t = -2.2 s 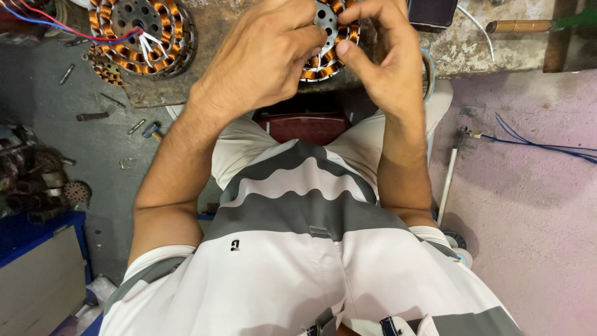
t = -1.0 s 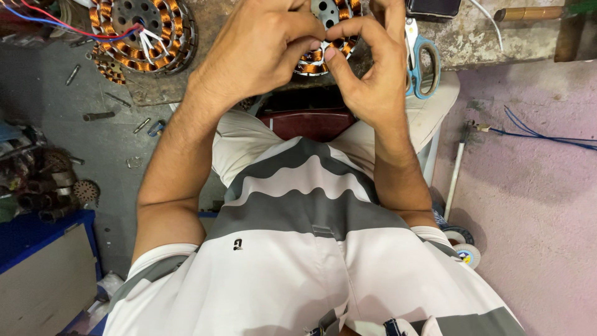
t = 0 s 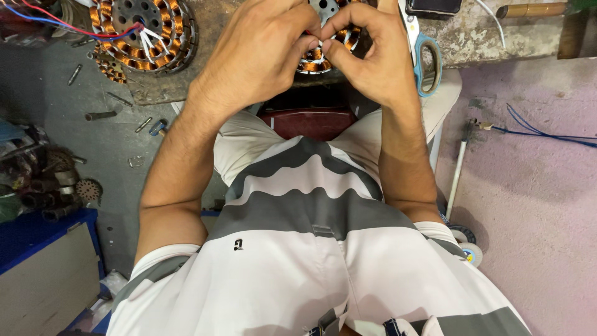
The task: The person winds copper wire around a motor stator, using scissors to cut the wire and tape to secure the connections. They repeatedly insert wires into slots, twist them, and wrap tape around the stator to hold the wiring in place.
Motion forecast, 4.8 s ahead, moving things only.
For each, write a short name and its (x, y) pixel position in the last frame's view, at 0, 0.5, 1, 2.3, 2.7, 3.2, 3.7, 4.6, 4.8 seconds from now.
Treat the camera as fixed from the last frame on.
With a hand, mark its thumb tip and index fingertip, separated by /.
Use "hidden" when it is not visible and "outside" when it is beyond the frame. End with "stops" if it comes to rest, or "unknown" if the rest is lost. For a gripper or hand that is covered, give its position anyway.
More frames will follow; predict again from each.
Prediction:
copper-wound motor stator: (319, 19) (318, 19) (320, 19) outside (324, 8) (328, 10) stops
red and blue lead wires with white sleeves: (318, 40) (322, 45) (323, 38) (316, 23) (318, 22) (326, 29) (325, 27) (315, 19) (318, 21)
left hand: (308, 42)/(304, 37) (314, 49)/(313, 37) (310, 35)/(308, 30) (300, 33)/(300, 12) (291, 38)/(298, 26) (304, 44)/(310, 30) (305, 47)/(309, 32) (289, 41)/(292, 30) (294, 52)/(296, 41)
right hand: (325, 46)/(330, 33) (339, 37)/(347, 14) (332, 44)/(340, 29) (320, 33)/(329, 30) (328, 49)/(335, 40) (329, 49)/(333, 44) (327, 49)/(334, 44) (321, 60)/(328, 56) (322, 56)/(328, 54)

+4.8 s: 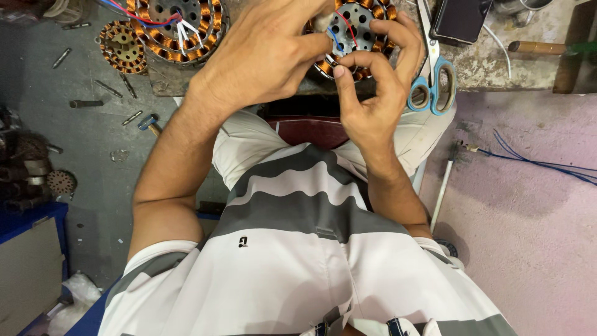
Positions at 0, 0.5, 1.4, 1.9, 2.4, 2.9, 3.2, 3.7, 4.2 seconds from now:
red and blue lead wires with white sleeves: (340, 35) (340, 38) outside (377, 18) (388, 2) outside (383, 3) (376, 18) (357, 37)
left hand: (314, 62)/(317, 51) (316, 67)/(319, 59) (341, 47)/(351, 41) (336, 42)/(360, 16) (369, 10)/outside (373, 5)/outside outside (394, 13)/outside (385, 30)/outside
right hand: (337, 68)/(343, 68) (333, 73)/(338, 71) (389, 10)/outside (403, 6)/outside (427, 0)/outside outside (409, 6)/outside (408, 7)/(422, 5) (396, 22)/(411, 24)

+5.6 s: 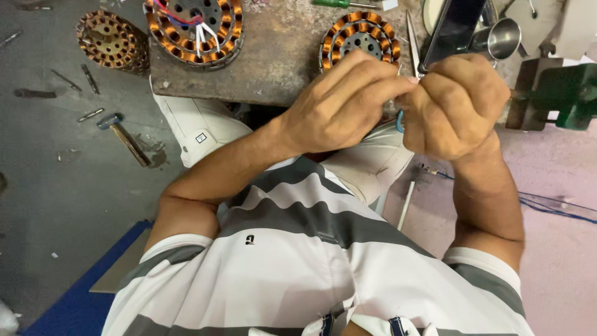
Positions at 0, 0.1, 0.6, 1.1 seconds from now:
red and blue lead wires with white sleeves: (403, 89) (386, 81) (322, 82) (329, 72)
left hand: (377, 88)/(406, 71) (361, 89)/(390, 70) (323, 100)/(320, 93) (324, 73)/(320, 65)
right hand: (403, 79)/(412, 81) (390, 84)/(401, 79) unknown

